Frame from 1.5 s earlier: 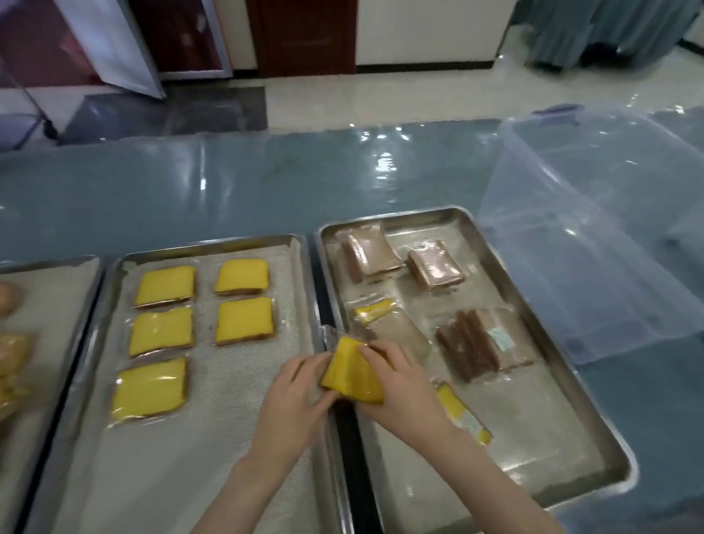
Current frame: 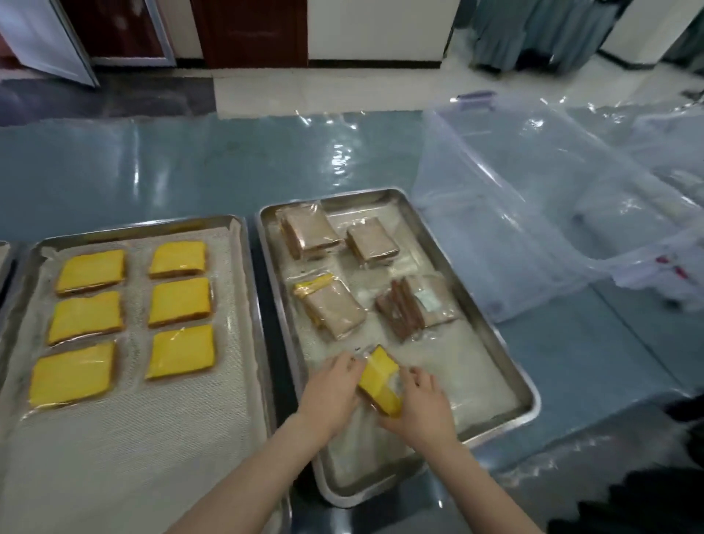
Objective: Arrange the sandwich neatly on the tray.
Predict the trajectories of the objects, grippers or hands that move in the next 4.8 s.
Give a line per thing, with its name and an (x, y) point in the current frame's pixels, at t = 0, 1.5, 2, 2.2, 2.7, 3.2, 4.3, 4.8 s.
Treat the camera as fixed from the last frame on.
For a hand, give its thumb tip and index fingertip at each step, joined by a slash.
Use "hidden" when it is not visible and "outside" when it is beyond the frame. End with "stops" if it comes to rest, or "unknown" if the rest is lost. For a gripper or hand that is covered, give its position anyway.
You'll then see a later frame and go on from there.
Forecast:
wrapped yellow sandwich: (381, 380) (103, 463) (81, 439) (88, 437) (67, 442) stops
wrapped yellow sandwich: (313, 287) (313, 287) (313, 287) (313, 287) (313, 287) (326, 299) (209, 360) (186, 409)
wrapped brown sandwich: (334, 308) (334, 308) (334, 308) (334, 308) (328, 304) (353, 350) (359, 357) (359, 357)
left hand: (357, 390)/(364, 359) (41, 494)/(43, 450) (22, 482)/(12, 434) (62, 469)/(60, 428) (295, 322)/(298, 301) (325, 297)/(317, 280) (185, 383)/(159, 359) (149, 464)/(148, 429)
right hand: (374, 416)/(400, 367) (127, 465)/(131, 440) (92, 446)/(104, 422) (122, 427)/(130, 403) (321, 320)/(343, 288) (362, 369)/(346, 327) (238, 347)/(248, 333) (204, 417)/(204, 386)

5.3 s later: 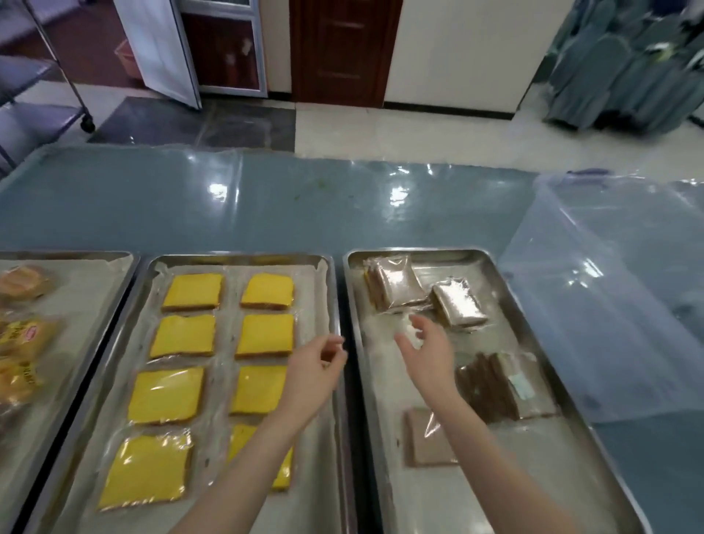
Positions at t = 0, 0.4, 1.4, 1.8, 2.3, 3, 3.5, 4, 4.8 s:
wrapped yellow sandwich: hidden hidden (392, 279) (383, 283) (335, 321) outside outside outside outside
wrapped yellow sandwich: hidden hidden hidden hidden hidden (393, 352) (393, 352) (393, 352) (395, 337)
wrapped brown sandwich: (399, 281) (397, 277) (435, 354) (436, 357) (436, 357) (436, 357) (436, 357) (428, 348) (429, 362)
left hand: (344, 351)/(346, 341) (390, 279)/(370, 265) (391, 324)/(397, 316) (380, 299)/(371, 278) (315, 330)/(279, 305) outside outside (375, 373)/(374, 358) (387, 326)/(376, 299)
right hand: (398, 332)/(410, 316) (396, 281)/(415, 267) (431, 309)/(436, 295) (389, 299)/(402, 281) (354, 333)/(352, 303) outside/(128, 528) (189, 525)/(178, 502) (405, 364)/(426, 335) (427, 387)/(432, 339)

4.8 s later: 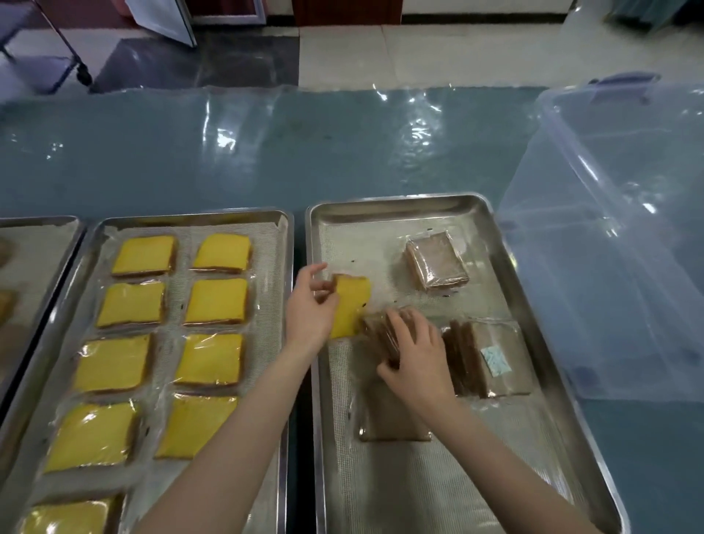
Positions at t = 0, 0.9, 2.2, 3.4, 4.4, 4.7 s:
wrapped yellow sandwich: (348, 305) outside outside hidden hidden hidden
wrapped brown sandwich: (387, 333) (403, 351) stops
wrapped brown sandwich: (437, 261) (437, 261) (437, 261) (395, 307) (403, 300) (410, 305)
wrapped brown sandwich: hidden hidden hidden (443, 254) (433, 264) (404, 223)
left hand: (337, 293)/(325, 263) outside (257, 428)/(256, 419) (382, 307)/(382, 274) (398, 284)/(406, 264) (399, 290)/(410, 270)
right hand: (382, 360)/(392, 306) outside/(211, 530) (362, 411)/(374, 383) (418, 318)/(417, 314) (415, 249)/(414, 242) (414, 206)/(418, 202)

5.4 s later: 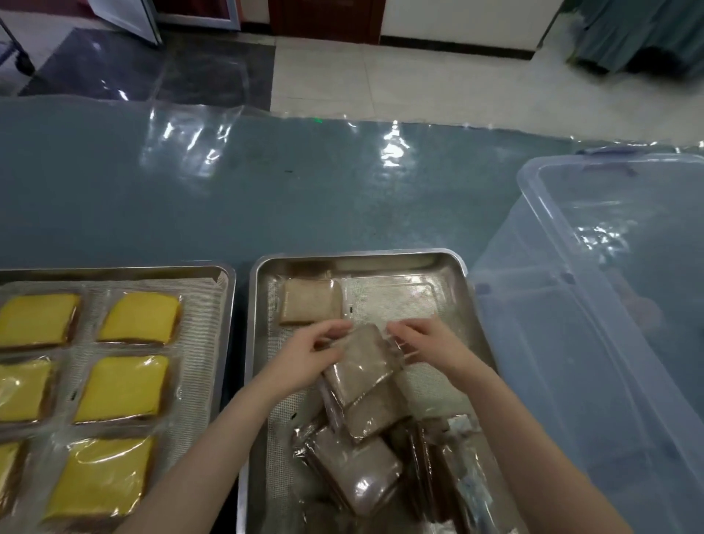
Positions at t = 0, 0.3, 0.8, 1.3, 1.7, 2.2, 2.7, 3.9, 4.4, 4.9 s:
wrapped brown sandwich: (330, 519) (330, 519) (330, 519) (330, 519) (330, 519) (330, 519) (330, 519) (330, 519) (330, 519) outside
wrapped brown sandwich: (357, 468) (357, 468) (357, 468) (357, 468) (357, 468) (356, 495) (410, 375) (415, 360) stops
wrapped brown sandwich: hidden hidden hidden hidden hidden hidden (348, 472) (329, 513) (325, 477) (325, 481)
wrapped brown sandwich: (360, 363) (388, 315) (410, 298) stops
wrapped brown sandwich: (374, 411) (374, 411) (366, 394) (313, 366) (313, 362) (313, 373) stops
left hand: (346, 350)/(356, 323) (365, 322)/(352, 283) (357, 402)/(355, 357) (310, 387)/(296, 344) (311, 409)/(303, 374) (311, 438)/(305, 405) (335, 431)/(328, 403) (288, 495)/(298, 463) (304, 517)/(306, 464) outside
right hand: (386, 327)/(382, 336) (420, 315)/(420, 304) (420, 326)/(435, 307) (335, 370)/(344, 357) (340, 377)/(347, 348) (337, 441)/(359, 385) (443, 358)/(449, 357) (367, 507)/(356, 476) (351, 484)/(360, 434) outside/(376, 520)

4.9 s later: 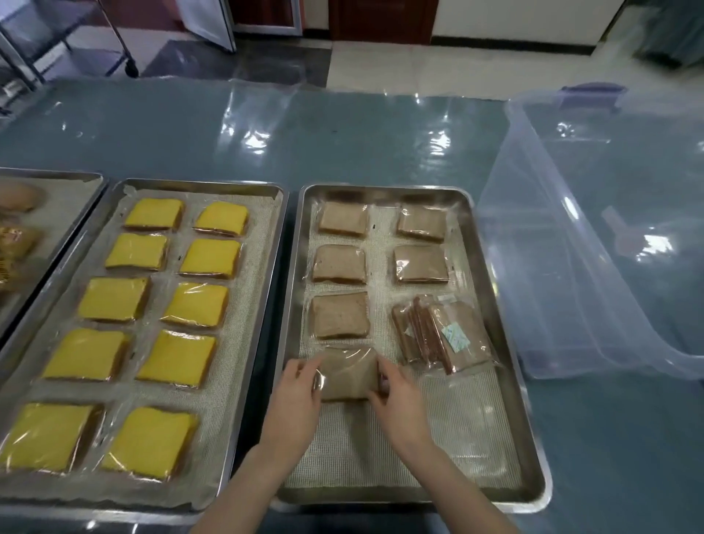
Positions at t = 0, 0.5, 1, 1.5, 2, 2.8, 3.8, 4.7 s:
wrapped brown sandwich: (348, 373) (338, 383) (340, 392) stops
wrapped brown sandwich: (460, 335) (460, 335) (456, 332) (414, 337) (420, 320) (446, 312) (424, 312) (426, 311)
wrapped brown sandwich: (431, 331) (431, 331) (426, 328) (389, 332) (356, 348) (384, 350) (384, 350) (417, 347)
left hand: (320, 386)/(324, 349) (320, 396)/(319, 369) (439, 337)/(415, 306) (399, 344)/(373, 304) (343, 337)/(323, 303) (444, 318)/(452, 273) (406, 306)/(393, 298) (409, 355)/(410, 319)
right hand: (370, 389)/(375, 347) (386, 382)/(396, 353) (452, 326)/(471, 303) (405, 336)/(413, 308) (409, 355)/(402, 324) (468, 301)/(456, 292) (449, 310)/(455, 296) (438, 346)/(451, 324)

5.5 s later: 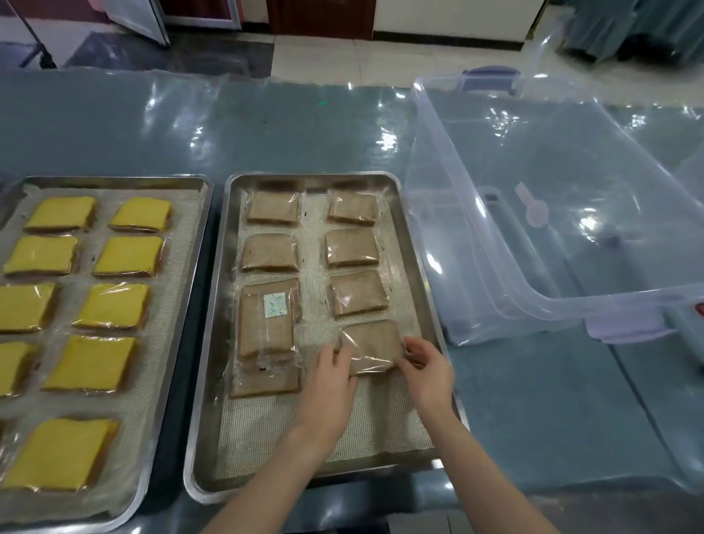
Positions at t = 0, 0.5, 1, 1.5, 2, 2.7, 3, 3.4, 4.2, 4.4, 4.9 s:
wrapped brown sandwich: (372, 347) (375, 343) (375, 343) (375, 343) (375, 343) (375, 343) (375, 343) (375, 343) (365, 340) (363, 345) (332, 363)
wrapped brown sandwich: (267, 319) (270, 321) (260, 345) (277, 429) (269, 434) (261, 438) stops
wrapped brown sandwich: hidden hidden (259, 331) (259, 331) (259, 331) (297, 371) (311, 376) (352, 407) (374, 415) stops
left hand: (357, 376)/(355, 340) (288, 356)/(253, 318) (248, 361)/(245, 346) (219, 406)/(237, 406) (235, 445)/(247, 422) (281, 389)/(274, 355) (288, 393)/(290, 355) (325, 407)/(307, 362) (347, 397)/(343, 349) (343, 400)/(342, 352) (179, 407)/(185, 384)
right hand: (396, 361)/(399, 342) (310, 341)/(312, 316) (295, 349)/(298, 304) (302, 412)/(317, 374) (295, 419)/(309, 389) (308, 385)/(328, 354) (348, 386)/(366, 354) (385, 401)/(384, 395) (386, 375)/(396, 337) (389, 379)/(396, 346) (248, 380)/(246, 348)

